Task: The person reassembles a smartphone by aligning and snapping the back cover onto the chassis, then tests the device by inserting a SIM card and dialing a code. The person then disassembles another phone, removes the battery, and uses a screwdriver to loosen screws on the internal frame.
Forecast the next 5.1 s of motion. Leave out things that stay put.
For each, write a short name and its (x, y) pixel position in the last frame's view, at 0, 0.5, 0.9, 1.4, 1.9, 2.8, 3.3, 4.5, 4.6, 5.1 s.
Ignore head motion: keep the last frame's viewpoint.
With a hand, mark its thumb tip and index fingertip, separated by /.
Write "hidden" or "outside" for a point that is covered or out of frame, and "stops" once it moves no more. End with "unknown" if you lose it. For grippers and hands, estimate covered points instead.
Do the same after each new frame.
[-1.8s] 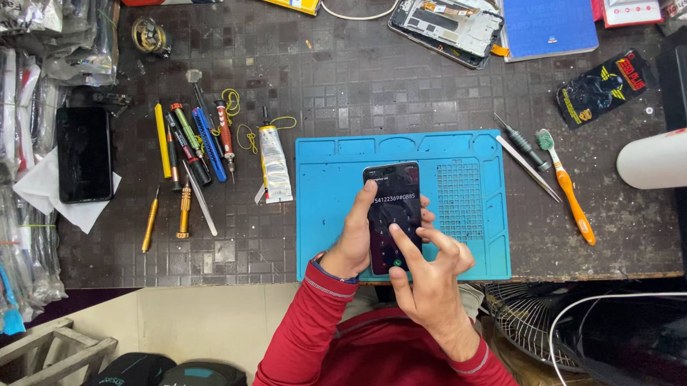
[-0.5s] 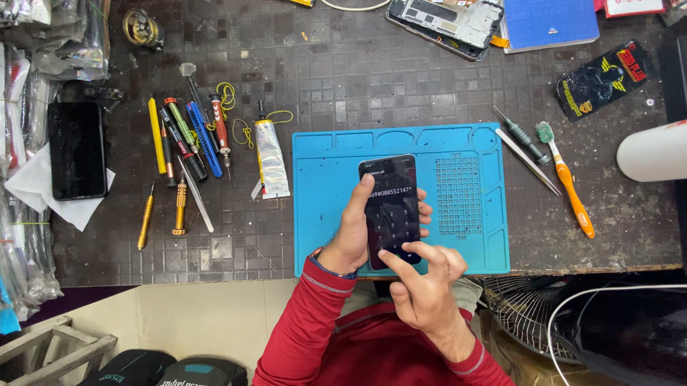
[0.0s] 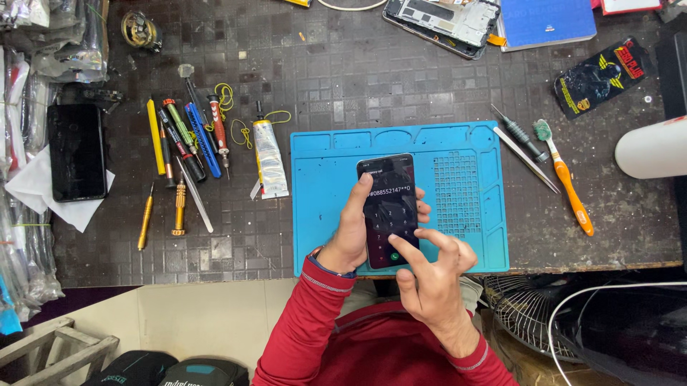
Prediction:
right hand: (398, 270)/(394, 239) (389, 253)/(395, 220) (406, 247)/(422, 214) (411, 248)/(415, 217) (416, 254)/(411, 235) (403, 264)/(398, 236) (436, 251)/(433, 224) (415, 261)/(427, 224) (415, 259)/(427, 225) (415, 255)/(431, 222)

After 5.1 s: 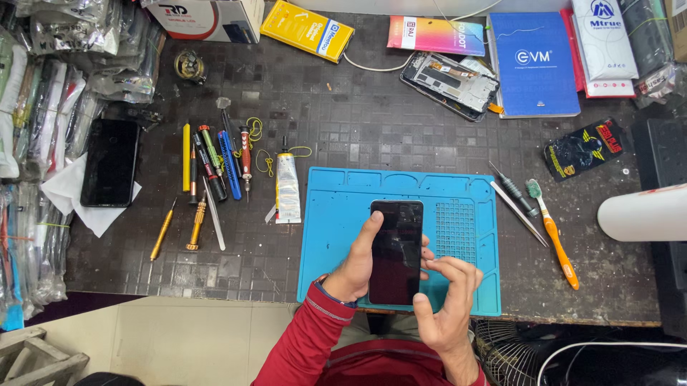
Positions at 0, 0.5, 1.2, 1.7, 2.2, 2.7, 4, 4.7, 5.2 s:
mint green smartphone: (395, 253) (393, 255) (342, 249) (368, 197) (293, 95) (247, 89) (207, 56) (201, 48) (207, 55)
round brass-coloured metal holder: (190, 66) (190, 66) (190, 66) (190, 66) (190, 66) (190, 66) (161, 76) (165, 83) (165, 83)
left hand: (375, 210)/(421, 230) (388, 218)/(422, 237) (305, 209)/(350, 215) (351, 194)/(346, 172) (272, 95)/(281, 88) (245, 87)/(248, 82) (248, 70)/(183, 62) (235, 62)/(186, 58) (202, 83)/(159, 56)
right hand: (416, 292)/(432, 262) (434, 285)/(438, 264) (446, 285)/(442, 261) (444, 284)/(442, 261) (445, 283)/(439, 262) (436, 280)/(432, 262) (431, 274)/(421, 266) (428, 274)/(419, 266) (424, 272)/(418, 266)

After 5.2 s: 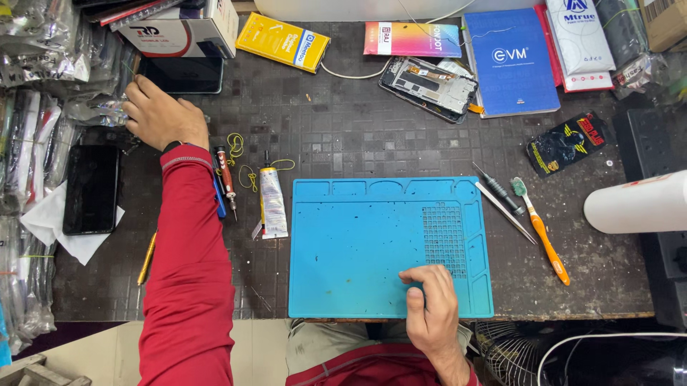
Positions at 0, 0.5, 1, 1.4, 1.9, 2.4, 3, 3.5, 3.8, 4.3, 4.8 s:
phone display assembly with exposed metal frame: (428, 85) (428, 85) (428, 85) (428, 85) (428, 85) (428, 85) (428, 109) (412, 135) (404, 140) (390, 151) (390, 151)
phone back housing with battery and orange flex cable: (424, 101) (424, 101) (424, 101) (424, 101) (424, 101) (424, 104) (421, 126) (407, 151) (401, 157) (392, 168) (393, 163)
left hand: (183, 105)/(138, 81) (222, 79)/(166, 58) (375, 201)/(357, 171) (402, 271)/(377, 224) stops
right hand: (411, 284)/(406, 277) (407, 284)/(405, 280) (405, 285)/(405, 281) (432, 265)/(422, 250) (432, 149)/(438, 140) (434, 141)/(444, 118) (425, 162)/(441, 142) (431, 183)/(425, 168) (436, 180)/(423, 172) (424, 186)/(424, 175) (402, 181)/(401, 119)

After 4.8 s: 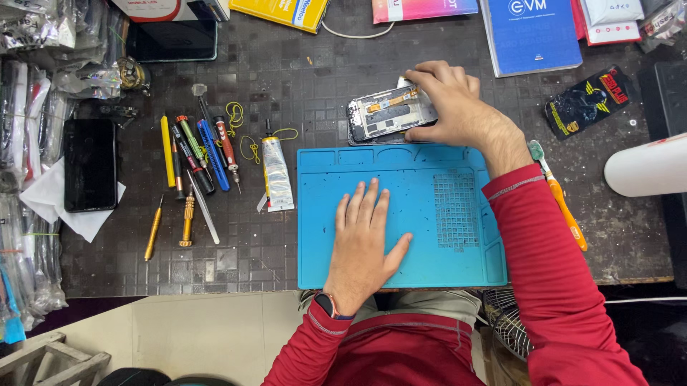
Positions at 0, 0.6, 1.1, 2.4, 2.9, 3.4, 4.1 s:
phone display assembly with exposed metal frame: (395, 112) (397, 111) (412, 156) (440, 226) (448, 224) (452, 218) (460, 224)
right hand: (409, 143)/(407, 74) (418, 142)/(412, 82) (428, 191)/(439, 130) (460, 257)/(465, 198) (468, 255)/(470, 196) (474, 251)/(480, 192) (463, 256)/(481, 206)

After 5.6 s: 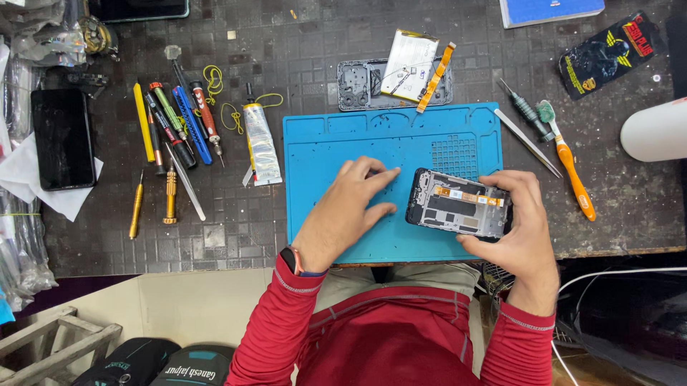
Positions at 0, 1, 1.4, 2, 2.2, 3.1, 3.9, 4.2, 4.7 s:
phone display assembly with exposed metal frame: (458, 205) (455, 206) (454, 206) (455, 206) (455, 204) (448, 206) (400, 213) (399, 207) (323, 211)
left hand: (391, 209)/(397, 169) (385, 196)/(380, 195) (371, 211)/(375, 196) (386, 121)/(379, 118) (394, 123)/(388, 115) (337, 166)/(327, 139) (350, 201)/(360, 186) (352, 204)/(357, 183) (318, 163)/(321, 144)
right hand: (465, 236)/(486, 183) (463, 238)/(484, 184) (462, 237)/(482, 184) (463, 235)/(483, 183) (463, 234)/(484, 182) (457, 234)/(478, 183) (410, 242)/(426, 188) (402, 241)/(427, 186) (447, 212)/(456, 186)

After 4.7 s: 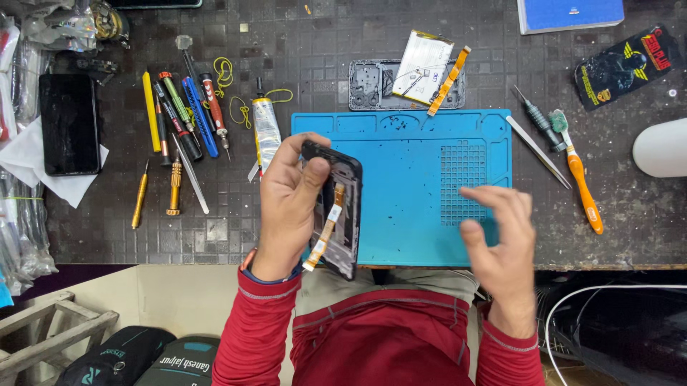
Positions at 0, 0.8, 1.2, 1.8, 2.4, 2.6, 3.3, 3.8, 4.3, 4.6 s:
phone display assembly with exposed metal frame: (333, 210) (392, 205) (383, 198) (382, 196) (381, 207) stops
grey-green precision screwdriver: (539, 119) (539, 120) (564, 130) (547, 176) (476, 206) (478, 204) (473, 207) (463, 205) (453, 206) (440, 205)
left hand: (331, 162)/(333, 141) (439, 190)/(445, 175) (349, 159)/(367, 154) (359, 228)/(343, 173) (365, 239)/(347, 178) (364, 237)/(351, 180) (361, 237)/(355, 190) (359, 239)/(355, 197) stops
right hand: (458, 217)/(468, 191) (551, 149)/(557, 147) (594, 144)/(590, 148) (568, 172)/(574, 165) (456, 207)/(503, 187) (459, 205)/(505, 185) (452, 210)/(495, 187) (442, 211)/(472, 188) (436, 205)/(462, 194) (440, 205)/(448, 195)

